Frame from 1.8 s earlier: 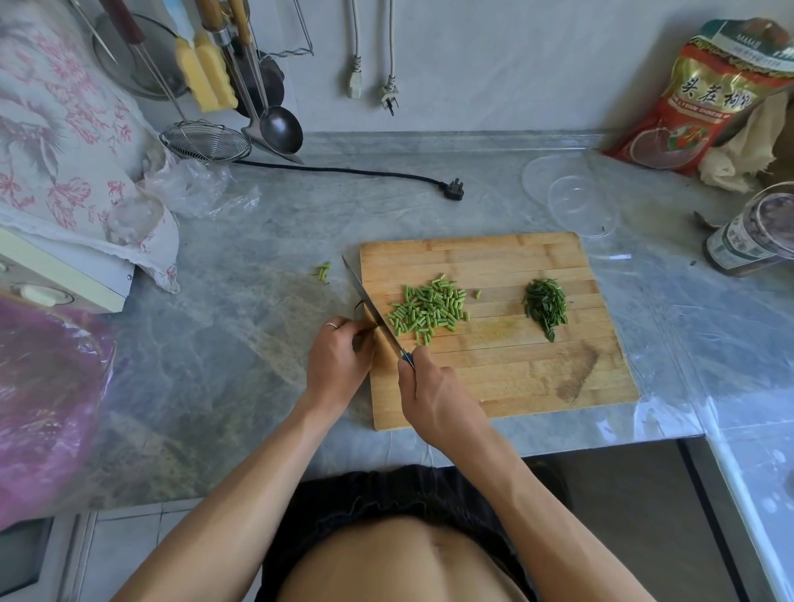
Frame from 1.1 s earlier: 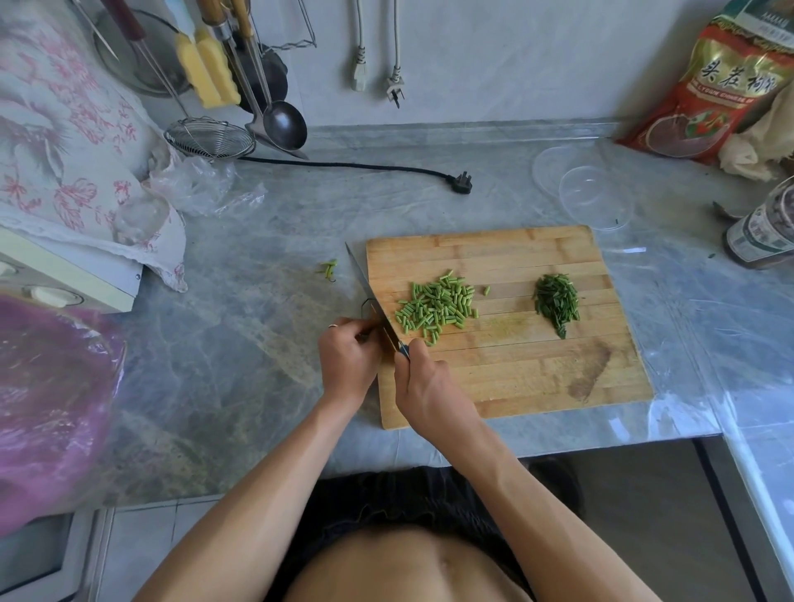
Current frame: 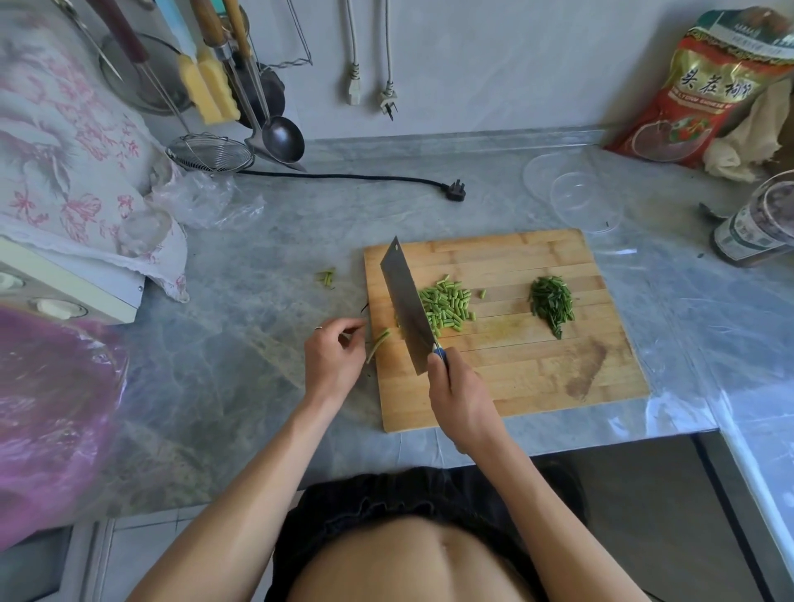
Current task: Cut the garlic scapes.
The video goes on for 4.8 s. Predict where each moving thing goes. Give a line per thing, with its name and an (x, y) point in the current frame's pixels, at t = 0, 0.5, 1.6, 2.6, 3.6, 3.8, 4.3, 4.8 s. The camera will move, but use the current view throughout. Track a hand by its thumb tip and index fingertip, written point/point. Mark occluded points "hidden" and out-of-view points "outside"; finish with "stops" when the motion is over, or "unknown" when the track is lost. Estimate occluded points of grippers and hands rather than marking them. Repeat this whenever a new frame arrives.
cleaver with blue handle: (416, 323) (404, 330) (405, 323) (397, 332) (400, 327) (411, 319) (406, 304) (401, 295)
garlic scape stalk ends: (376, 344) (378, 335) (377, 335) (376, 330) hidden hidden (323, 315) (329, 283)
left hand: (358, 330)/(365, 322) (381, 337)/(383, 332) (372, 326)/(374, 325) (371, 333)/(381, 327) (373, 335)/(378, 334) (376, 336)/(377, 332) (329, 299)/(330, 300) (311, 282)/(317, 282)
right hand: (431, 355)/(436, 380) (423, 365)/(433, 387) (424, 358)/(431, 379) (413, 367)/(425, 389) (412, 359)/(414, 372) (421, 352)/(420, 369) (422, 330)/(426, 356) (423, 318)/(426, 347)

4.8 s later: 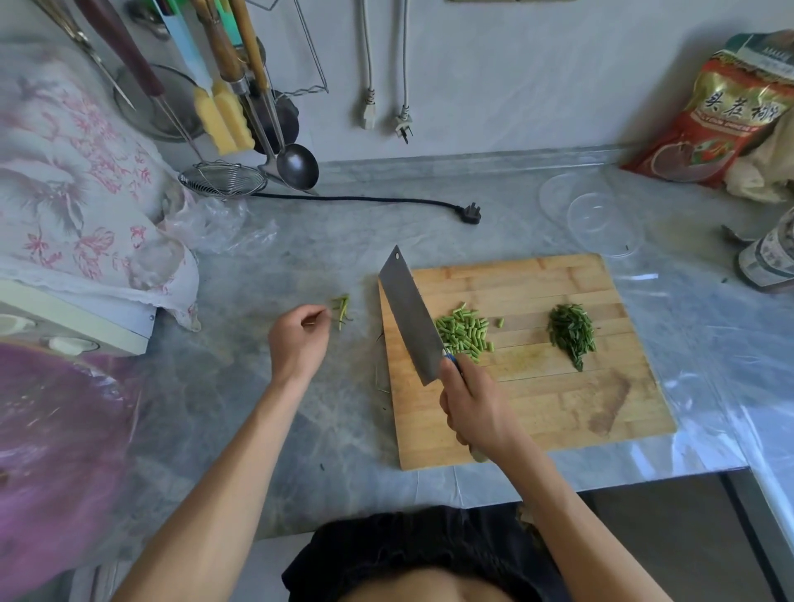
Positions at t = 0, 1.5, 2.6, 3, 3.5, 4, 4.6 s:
cleaver with blue handle: (421, 333) (514, 331) (499, 338) (500, 339) (509, 332) (522, 328) (575, 342)
pile of chopped garlic scapes: (463, 333) (466, 340) (467, 344) (475, 346) (455, 335) (448, 344) (448, 344)
left hand: (326, 313)/(332, 313) (493, 371)/(439, 314) (481, 355)/(444, 317) (508, 371)/(448, 311) (469, 334)/(438, 302) (451, 338)/(462, 324) (535, 355)/(548, 354)
right hand: (443, 357)/(447, 387) (530, 369)/(537, 392) (529, 364)/(545, 386) (529, 369)/(538, 388) (536, 365)/(548, 386) (553, 351)/(552, 377) (616, 370)/(610, 398)

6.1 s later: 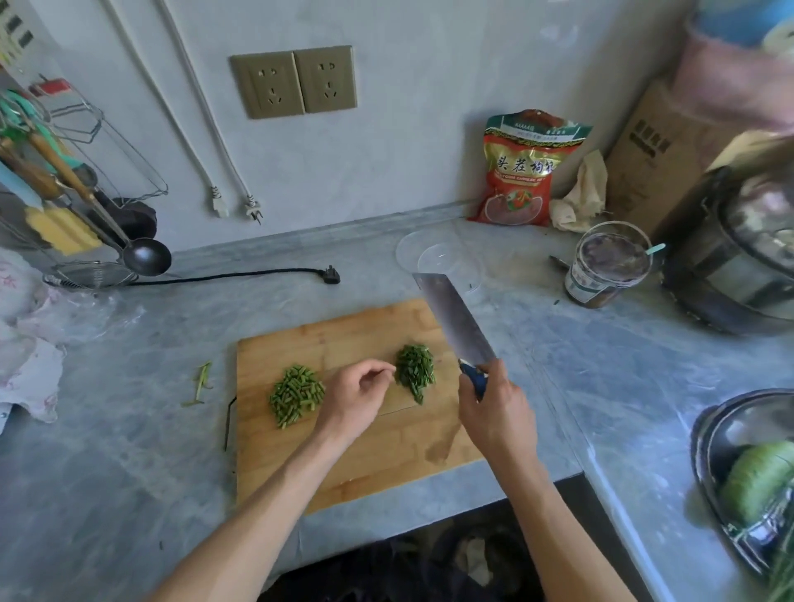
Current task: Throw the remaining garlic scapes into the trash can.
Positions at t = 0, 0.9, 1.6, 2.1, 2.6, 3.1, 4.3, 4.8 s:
cleaver with blue handle: (462, 333) (516, 348) (514, 355) stops
garlic scape stalk ends: (201, 382) (201, 382) (201, 382) (208, 366) (195, 372) (143, 402) (149, 414) (154, 406)
left hand: (388, 373)/(399, 371) (425, 359)/(435, 358) (212, 395)/(205, 386) (211, 371)/(210, 365) (186, 371)/(182, 363) (139, 397)/(139, 385) (145, 400)/(149, 398) (158, 406)/(154, 399)
right hand: (465, 375)/(482, 377) (495, 372)/(501, 367) (279, 371)/(287, 368) (260, 367)/(269, 366) (253, 366)/(260, 365) (217, 357)/(203, 355) (188, 379)/(186, 370) (192, 385)/(184, 388)

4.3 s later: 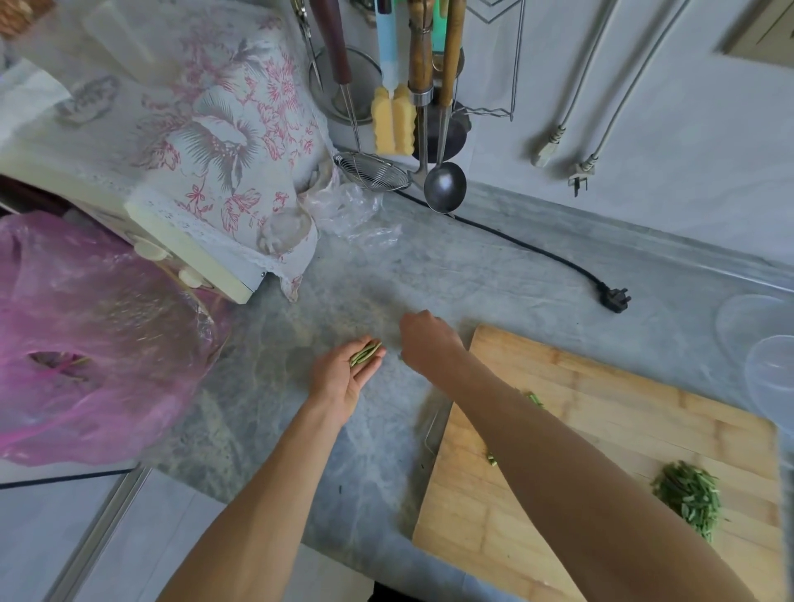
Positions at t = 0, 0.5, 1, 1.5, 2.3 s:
garlic scape stalk ends: (365, 354) (371, 349) (378, 350) (392, 491) outside
small garlic scape scraps: hidden hidden (412, 384) (476, 569) outside
left hand: (368, 340)/(372, 340) (376, 353)/(375, 343) (377, 352)/(376, 345) (384, 503)/(388, 489) outside
right hand: (411, 340)/(410, 326) (415, 352)/(403, 347) (406, 368)/(400, 371) (474, 549)/(466, 550) outside

